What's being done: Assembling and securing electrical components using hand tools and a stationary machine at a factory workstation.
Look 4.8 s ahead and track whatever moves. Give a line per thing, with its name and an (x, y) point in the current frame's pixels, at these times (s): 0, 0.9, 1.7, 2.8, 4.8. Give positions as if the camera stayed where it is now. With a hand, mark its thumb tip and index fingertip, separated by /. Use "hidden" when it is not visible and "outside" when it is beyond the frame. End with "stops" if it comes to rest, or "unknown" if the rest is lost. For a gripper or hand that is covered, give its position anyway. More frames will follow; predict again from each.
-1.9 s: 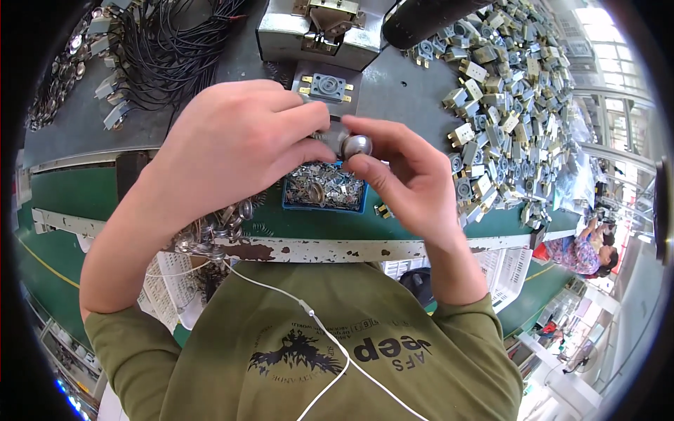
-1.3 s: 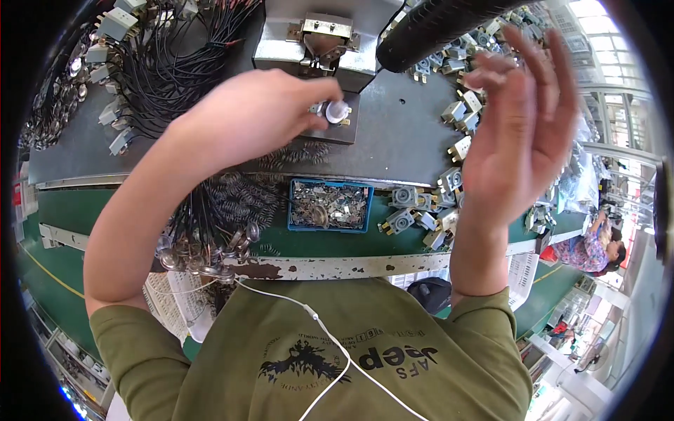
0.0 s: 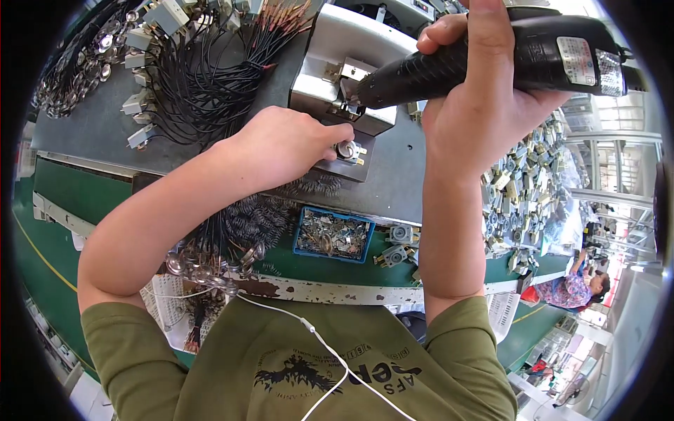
black electric screwdriver: (505, 58) (507, 72) (492, 51) (492, 109) (506, 73)
left hand: (313, 153)/(332, 138) (329, 156)/(340, 137) (322, 155)/(335, 139) (328, 155)/(337, 137) (359, 254)/(371, 249)
right hand: (484, 1)/(511, 8) (479, 3)/(521, 14) (463, 4)/(505, 8) (444, 66)/(456, 63) (558, 58)/(556, 40)

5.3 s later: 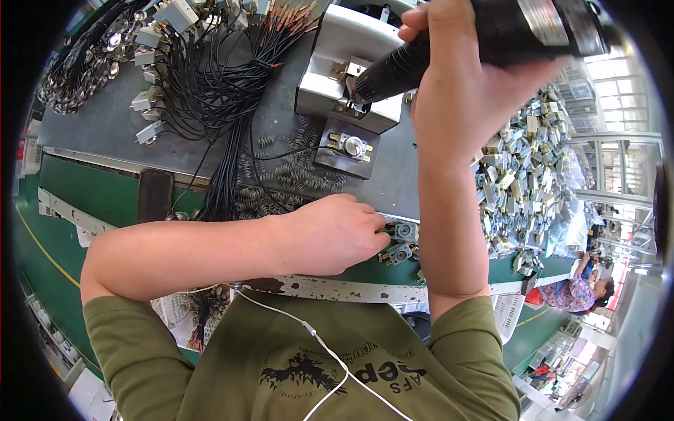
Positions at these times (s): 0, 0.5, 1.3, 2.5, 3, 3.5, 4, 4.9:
black electric screwdriver: (484, 34) (387, 65) (460, 80) (360, 114) hidden hidden hidden (492, 61)
gray thermostat housing with brass terminals: (350, 147) (350, 147) (355, 150) (356, 146) (352, 160) (352, 160) (354, 161) (158, 26)
left hand: (351, 249)/(362, 243) (339, 153)/(342, 148) (325, 152)/(326, 145) (332, 149)/(334, 128) (327, 166)/(356, 149) (335, 171)/(350, 150) (338, 171)/(355, 150) (145, 54)/(148, 15)
right hand: outside outside (385, 43)/(475, 25) (346, 80)/(391, 29) (391, 194)/(395, 177) (348, 238)/(347, 230) (361, 231)/(361, 225) (435, 189)/(436, 184)

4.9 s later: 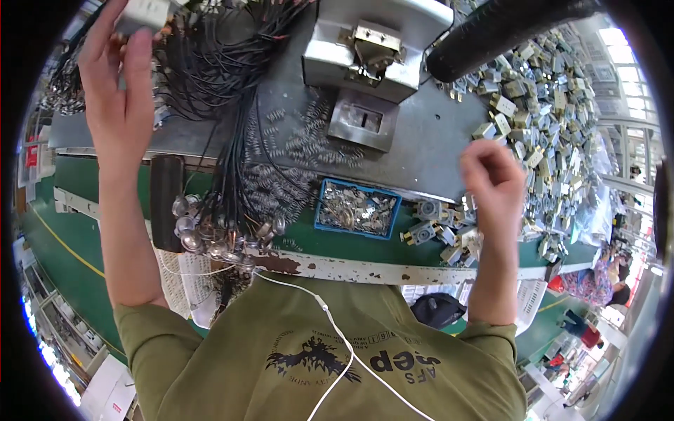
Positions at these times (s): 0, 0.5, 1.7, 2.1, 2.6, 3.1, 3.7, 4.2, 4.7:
gray thermostat housing with brass terminals: hidden hidden (384, 126) (362, 117) (367, 118) stops
round metal sensor cap with black lead: hidden hidden hidden hidden hidden hidden (420, 208) (404, 160) (400, 151)
left hand: (137, 44)/(134, 8) (284, 98)/(302, 87) (281, 60)/(289, 37) (277, 60)/(284, 43) (259, 57)/(263, 40) (361, 116)/(364, 105) (366, 130)/(363, 114) (342, 156)/(345, 139) (343, 178)/(340, 168)
right hand: (460, 163)/(460, 158) outside (380, 140)/(387, 111) (372, 131)/(373, 106) (385, 213)/(390, 211) (380, 200)/(377, 181) (405, 211)/(404, 186) (408, 161)/(384, 132) (405, 147)/(393, 137)

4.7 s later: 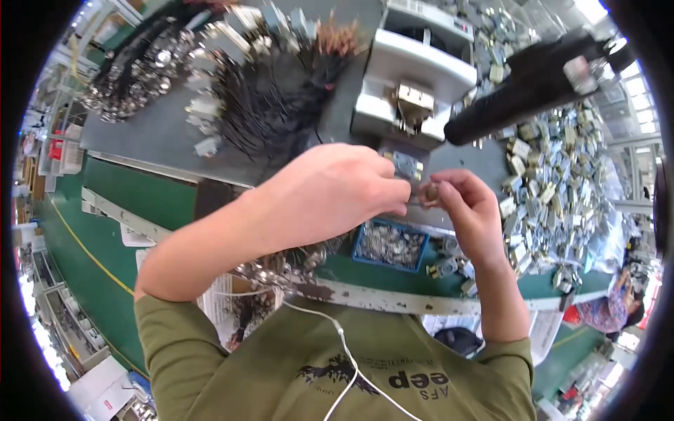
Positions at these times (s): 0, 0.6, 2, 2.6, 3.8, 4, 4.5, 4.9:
black electric screwdriver: (532, 89) (532, 89) (532, 89) (488, 104) (514, 56) (512, 65) (530, 111) (505, 98)
round metal sensor cap with black lead: (430, 193) (428, 176) (422, 177) (400, 160) (401, 164) (400, 165) (401, 160) (399, 159)
left hand: (383, 213)/(381, 205) (371, 170)/(375, 165) (401, 181)/(416, 162) (389, 167)/(398, 150) (389, 171)/(398, 156) (385, 171)/(394, 156) (389, 169)/(397, 149) (385, 166)/(396, 149)
right hand: (433, 189)/(423, 180) (437, 169)/(420, 163) (531, 159)/(544, 125) (495, 52)/(529, 30) (471, 33)/(507, 23) (470, 38)/(524, 21) (469, 78)/(491, 80) (459, 77)/(485, 68)

